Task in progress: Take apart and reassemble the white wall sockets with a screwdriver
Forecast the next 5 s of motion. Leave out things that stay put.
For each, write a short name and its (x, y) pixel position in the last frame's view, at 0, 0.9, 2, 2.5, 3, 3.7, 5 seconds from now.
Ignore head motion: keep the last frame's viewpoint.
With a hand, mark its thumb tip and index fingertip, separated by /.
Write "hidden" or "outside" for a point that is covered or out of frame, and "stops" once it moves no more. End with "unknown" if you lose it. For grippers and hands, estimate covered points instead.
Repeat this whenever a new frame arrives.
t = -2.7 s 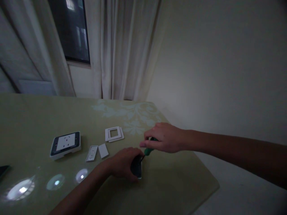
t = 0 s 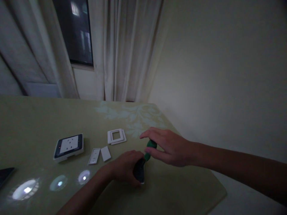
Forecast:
green-handled screwdriver: (148, 155) (156, 153) (152, 155) (165, 144) (155, 132) (151, 136) (141, 144)
black switch module: (139, 171) (136, 174) (137, 171) (138, 172) (138, 172) (135, 166) (137, 161)
white mounting box: (142, 182) (138, 182) (139, 183) (140, 184) (144, 175) (141, 175) (144, 166)
left hand: (140, 188)/(146, 163) (148, 164)/(146, 163) (132, 186)/(141, 163) (133, 186)/(140, 166) (133, 186)/(138, 166) (133, 179)/(140, 159) (136, 172)/(144, 153)
right hand: (149, 151)/(140, 141) (145, 154)/(141, 144) (146, 147)/(144, 140) (164, 131)/(164, 126) (161, 132)/(160, 135) (154, 137)/(152, 139) (143, 181)/(137, 149)

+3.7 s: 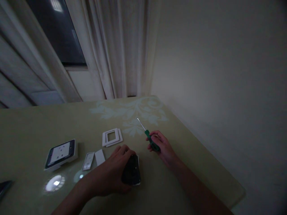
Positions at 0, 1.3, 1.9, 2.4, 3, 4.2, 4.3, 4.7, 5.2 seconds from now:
green-handled screwdriver: (148, 134) (139, 143) (162, 139) (156, 151) (154, 154) (144, 154) (146, 152) (159, 141) (160, 138)
black switch module: (131, 171) (133, 164) (134, 172) (133, 177) (134, 179) (130, 180) (130, 177) (135, 175) (136, 175)
white mounting box: (138, 181) (141, 169) (143, 178) (142, 181) (142, 182) (141, 184) (142, 183) (142, 179) (142, 178)
left hand: (128, 187)/(136, 162) (132, 178)/(140, 155) (134, 191)/(141, 156) (142, 163)/(148, 162) (144, 165)/(150, 166) (147, 169)/(147, 158) (144, 173)/(146, 157) (130, 190)/(141, 165) (129, 189)/(141, 165)
right hand: (151, 136)/(150, 136) (142, 186)/(134, 150) (168, 136)/(169, 130) (161, 144)/(160, 135) (157, 151)/(157, 136) (138, 161)/(142, 137) (140, 159)/(143, 138) (160, 135)/(162, 127) (161, 131)/(162, 129)

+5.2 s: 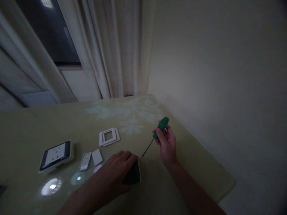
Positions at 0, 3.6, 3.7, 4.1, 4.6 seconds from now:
green-handled screwdriver: (156, 135) (158, 134) (158, 133) (163, 128) (160, 130)
black switch module: (133, 172) (130, 131) (130, 131) (130, 131) (134, 129)
white mounting box: (140, 174) (129, 171) (129, 171) (143, 164) (149, 139)
right hand: (157, 128)/(159, 127) (159, 127)/(162, 128) (160, 127)/(165, 129) (166, 126)/(169, 130) (153, 129)/(152, 127)

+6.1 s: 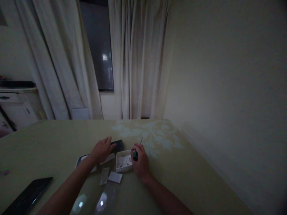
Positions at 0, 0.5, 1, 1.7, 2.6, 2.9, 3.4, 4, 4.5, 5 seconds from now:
green-handled screwdriver: (136, 152) (160, 168) (177, 159) (171, 182) (168, 179) (156, 168) (158, 172) (157, 177) (156, 172) (155, 172)
white socket with dark border: (83, 162) (90, 156) (150, 207) (148, 209) (148, 207) (148, 205) (145, 203) (142, 200) stops
left hand: (112, 148)/(112, 140) (89, 164)/(93, 148) outside/(154, 188) outside/(145, 187) outside/(145, 186) outside/(145, 185) outside/(144, 183) outside/(141, 182) outside/(141, 181) outside/(141, 181)
right hand: (134, 153)/(131, 150) (155, 167)/(153, 166) (176, 160)/(177, 157) (169, 175)/(176, 158) (163, 181)/(163, 159) (148, 166)/(152, 165) (150, 172)/(152, 172) (149, 179)/(153, 176) (152, 172)/(148, 166) (153, 171)/(146, 163)

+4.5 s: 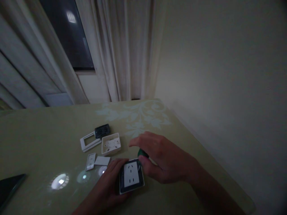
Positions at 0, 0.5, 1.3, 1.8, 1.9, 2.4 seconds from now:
green-handled screwdriver: (141, 155) (141, 156) (142, 157) (142, 154) (141, 153) (130, 160)
right hand: (137, 157)/(133, 150) (138, 155)/(131, 147) (137, 151)/(130, 133) (135, 154)/(132, 141) (136, 152)/(135, 141) (128, 155)/(128, 152)

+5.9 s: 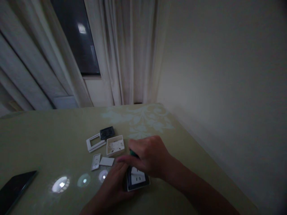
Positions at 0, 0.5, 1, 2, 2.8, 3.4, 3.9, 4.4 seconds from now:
green-handled screwdriver: (133, 154) (130, 160) (133, 158) (131, 157) (129, 155) (129, 161) (129, 159) (130, 155)
white socket with dark border: (138, 177) (139, 170) stops
left hand: (132, 187)/(136, 168) (136, 184)/(137, 163) (136, 183)/(137, 159) (135, 182)/(136, 161) (135, 181)/(136, 160) (136, 182)/(136, 160) stops
right hand: (119, 157)/(127, 154) (120, 152)/(127, 150) (126, 159)/(121, 152) (120, 150)/(125, 139) (120, 153)/(118, 143) (120, 152)/(122, 145) (118, 153)/(125, 147) (121, 157)/(124, 151)

